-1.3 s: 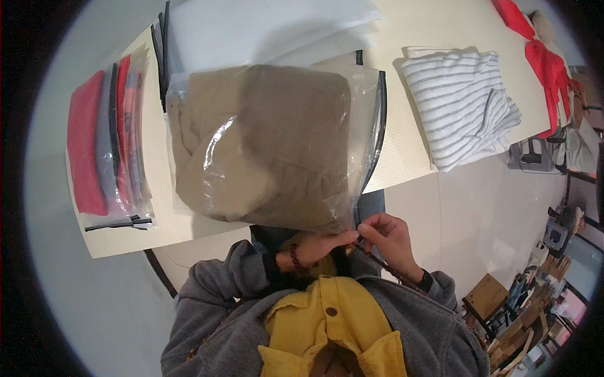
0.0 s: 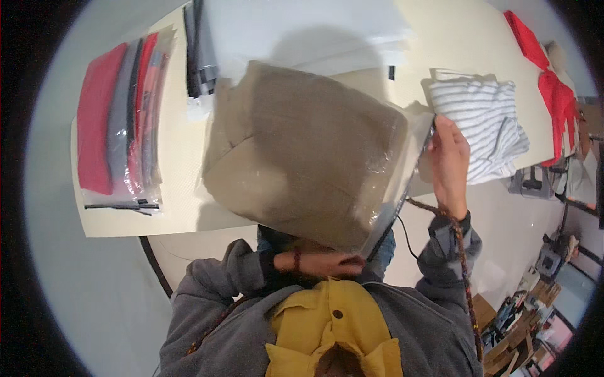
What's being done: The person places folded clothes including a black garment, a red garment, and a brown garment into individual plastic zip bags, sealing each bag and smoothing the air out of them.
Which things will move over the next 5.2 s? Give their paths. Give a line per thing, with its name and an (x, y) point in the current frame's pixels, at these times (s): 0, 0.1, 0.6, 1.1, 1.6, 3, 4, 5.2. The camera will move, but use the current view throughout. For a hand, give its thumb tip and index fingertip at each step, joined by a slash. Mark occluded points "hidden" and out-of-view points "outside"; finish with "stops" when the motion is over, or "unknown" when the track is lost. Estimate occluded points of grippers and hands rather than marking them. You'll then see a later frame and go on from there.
zip bag with brown garment: (310, 156) (308, 154) (291, 152) (299, 142) (298, 145) (320, 151) (318, 153) (306, 144)
left hand: (357, 268)/(361, 261) (335, 280)/(345, 267) (285, 140)/(287, 88) (291, 149)/(294, 95) (290, 146)/(295, 93) (313, 124)/(325, 80) (317, 134)/(323, 88) (261, 192)/(243, 152)
right hand: (442, 119)/(433, 119) (442, 125)/(445, 114) (308, 171)/(312, 109) (312, 175)/(313, 113) (312, 171)/(316, 113) (340, 150)/(364, 104) (347, 164)/(364, 115) (294, 229)/(276, 189)

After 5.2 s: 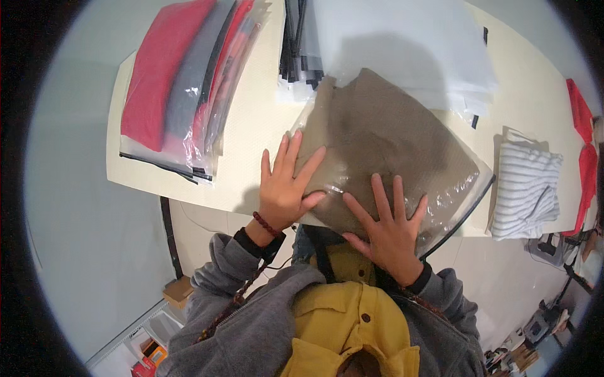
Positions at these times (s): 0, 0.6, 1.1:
left hand: (329, 195)/(320, 150) (322, 187)/(319, 146) (361, 240)/(366, 234)
right hand: (347, 237)/(346, 196) (354, 239)/(357, 195) (450, 152)/(463, 136)

